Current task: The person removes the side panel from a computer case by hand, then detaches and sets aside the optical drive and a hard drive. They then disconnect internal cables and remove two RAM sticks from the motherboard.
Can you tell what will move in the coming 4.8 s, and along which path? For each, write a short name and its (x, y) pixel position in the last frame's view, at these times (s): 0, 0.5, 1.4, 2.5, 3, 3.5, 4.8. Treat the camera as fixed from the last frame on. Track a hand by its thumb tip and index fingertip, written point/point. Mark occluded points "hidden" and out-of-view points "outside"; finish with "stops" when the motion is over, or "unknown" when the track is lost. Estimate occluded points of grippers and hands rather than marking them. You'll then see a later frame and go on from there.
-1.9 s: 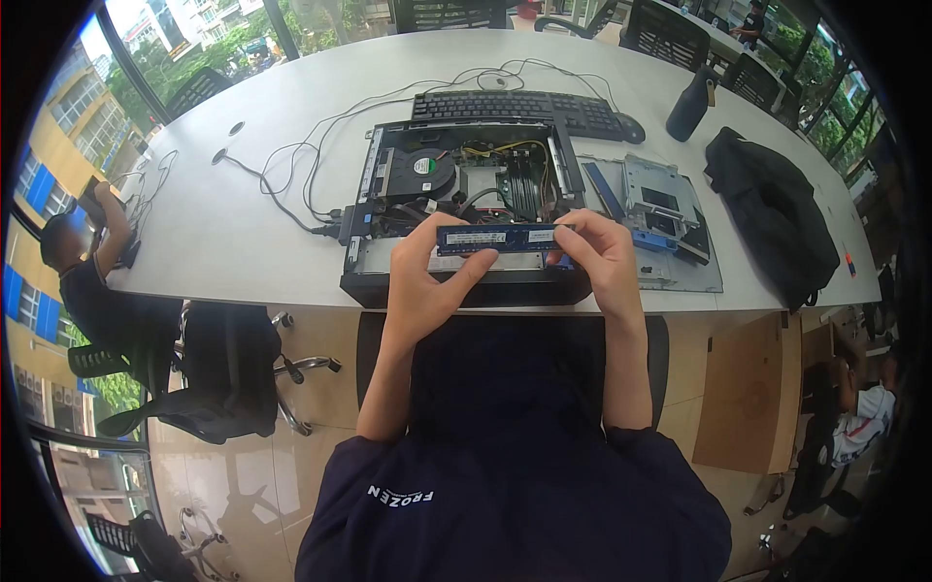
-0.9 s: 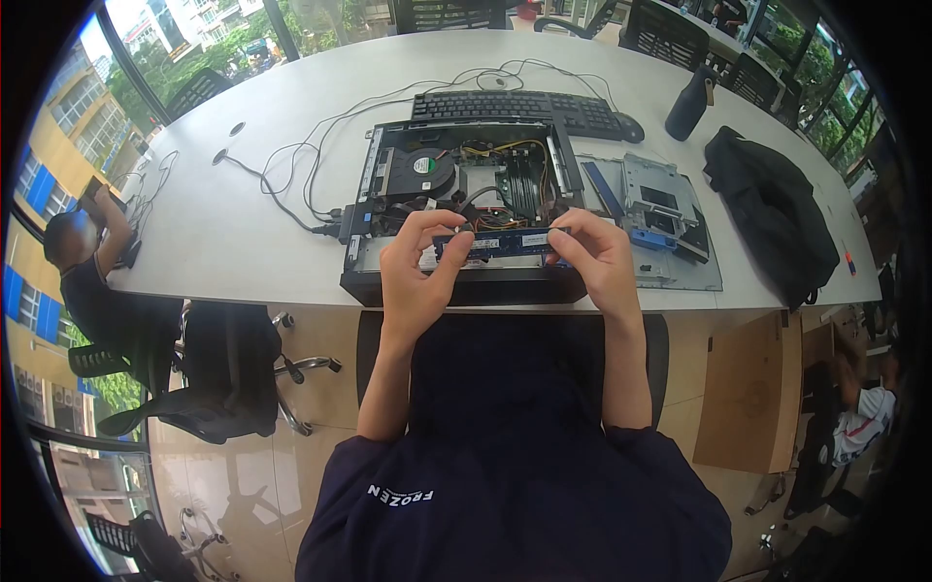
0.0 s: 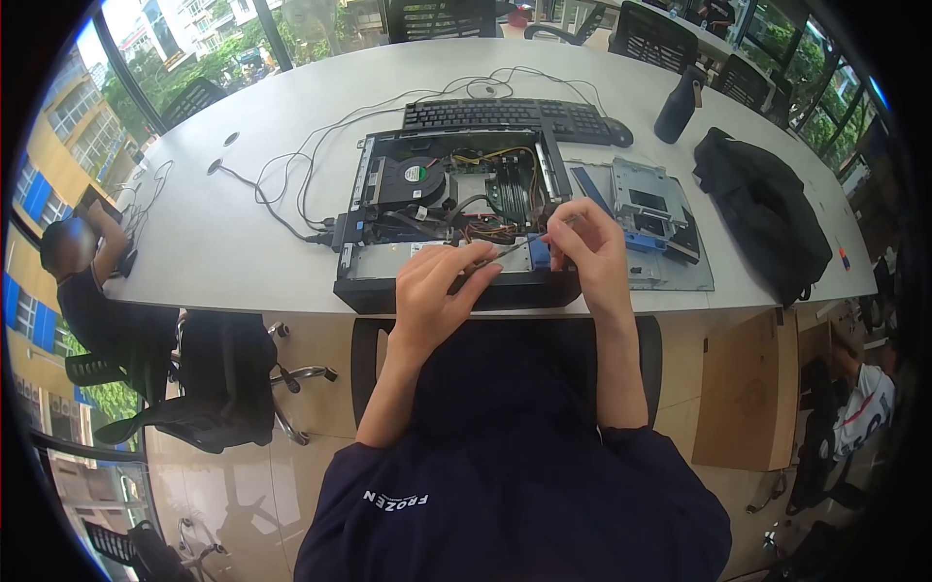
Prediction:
blue RAM stick with white label: (507, 250) (535, 213) (529, 150) (508, 196) (507, 196) (507, 198) (498, 205)
left hand: (492, 262)/(488, 251) (496, 261)/(496, 247) (504, 264)/(499, 256) (496, 256)/(489, 229) unknown
right hand: (548, 224)/(547, 225) (507, 239)/(582, 172) (535, 145)/(544, 133) (513, 175)/(515, 173) (512, 175)/(514, 173) (508, 177)/(512, 172) (497, 194)/(508, 183)

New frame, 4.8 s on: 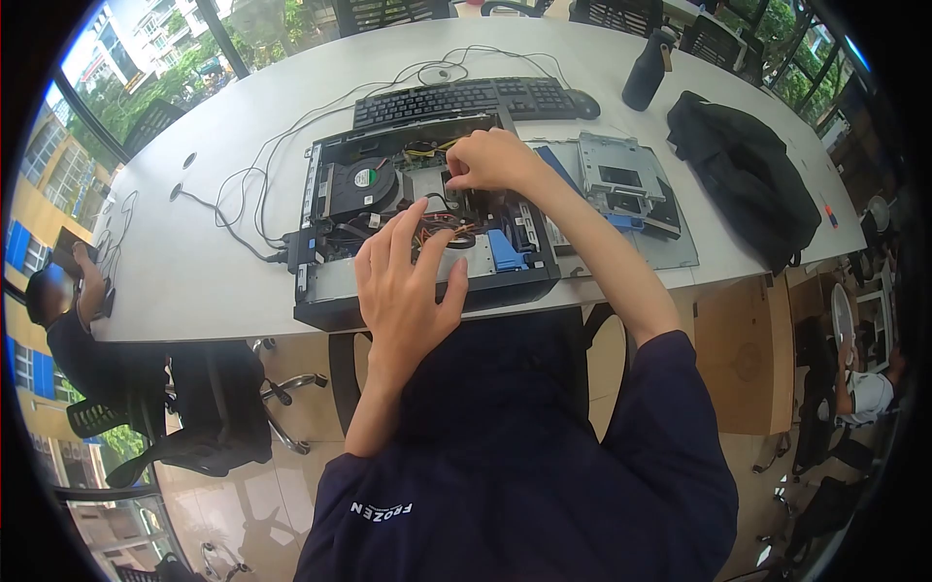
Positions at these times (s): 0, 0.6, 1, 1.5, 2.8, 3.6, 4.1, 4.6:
blue RAM stick with white label: (457, 199) (460, 179) stops
right hand: (454, 187)/(465, 173) (469, 207)/(459, 146) (468, 213)/(460, 154) stops

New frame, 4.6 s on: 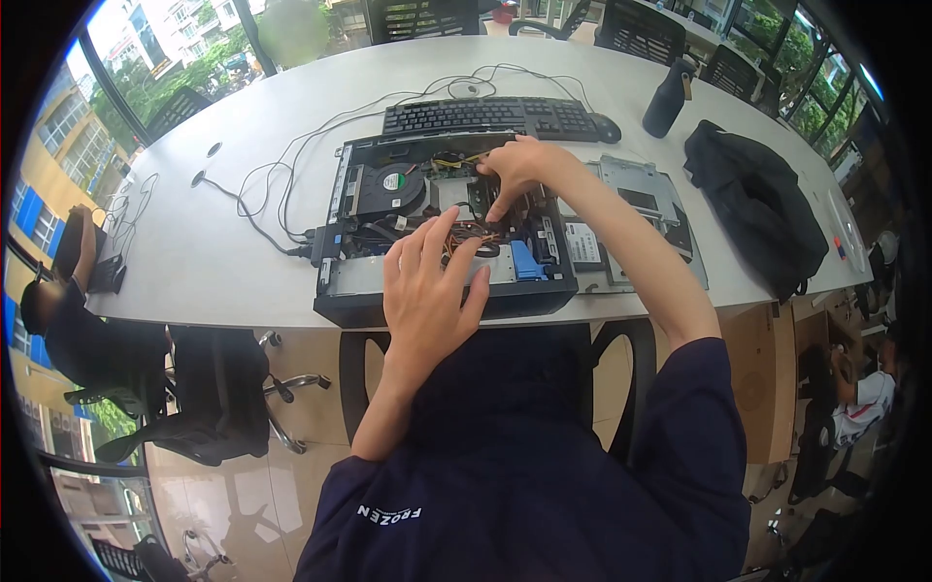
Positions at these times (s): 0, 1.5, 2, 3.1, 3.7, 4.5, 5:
right hand: (495, 227)/(487, 170) (488, 205)/(499, 200) (488, 204)/(497, 191) (491, 183)/(484, 180) (499, 159)/(482, 151) (486, 172)/(479, 156) (481, 178)/(485, 173)

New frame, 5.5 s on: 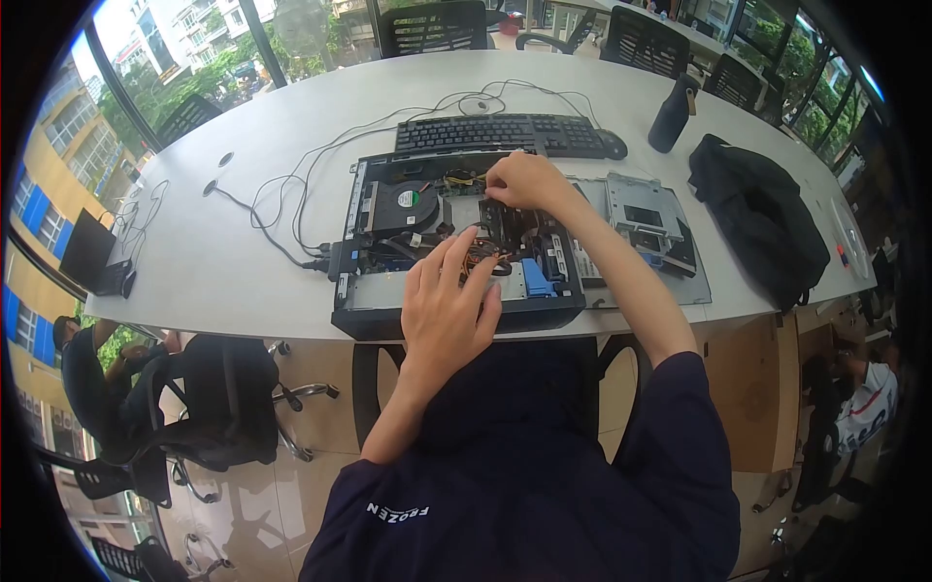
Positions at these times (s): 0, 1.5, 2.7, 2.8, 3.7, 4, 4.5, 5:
blue RAM stick: hidden (581, 194) (512, 200) (511, 202) (501, 237) stops
right hand: (494, 192)/(496, 189) (578, 195)/(578, 165) (513, 194)/(509, 196) (512, 195)/(507, 197) (495, 222)/(493, 228) (496, 223)/(491, 228) (498, 231)/(493, 236) (501, 234)/(493, 236)

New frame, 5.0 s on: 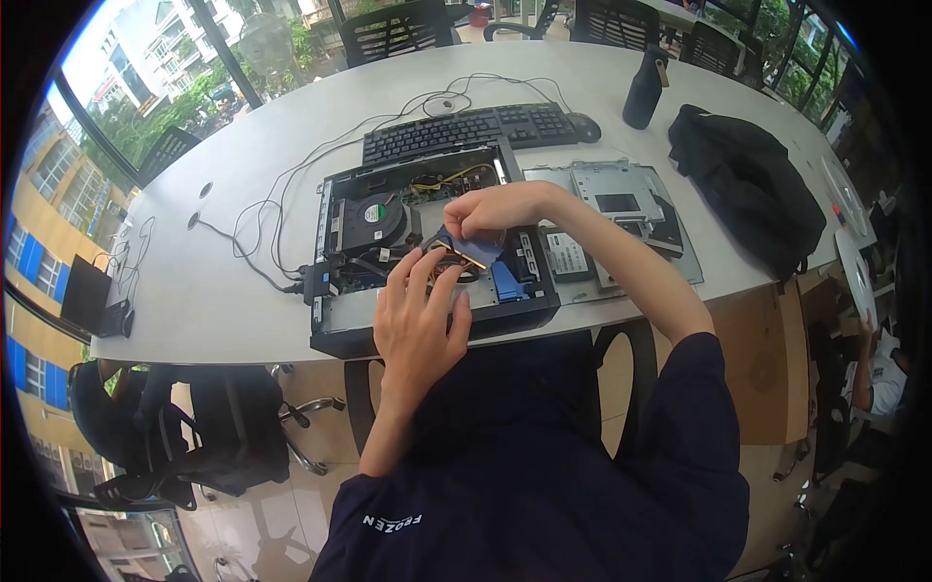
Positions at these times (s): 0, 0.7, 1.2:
blue RAM stick: (470, 246) (470, 239) (437, 178)
right hand: (467, 239)/(460, 242) (468, 225)/(458, 229) (442, 161)/(437, 163)

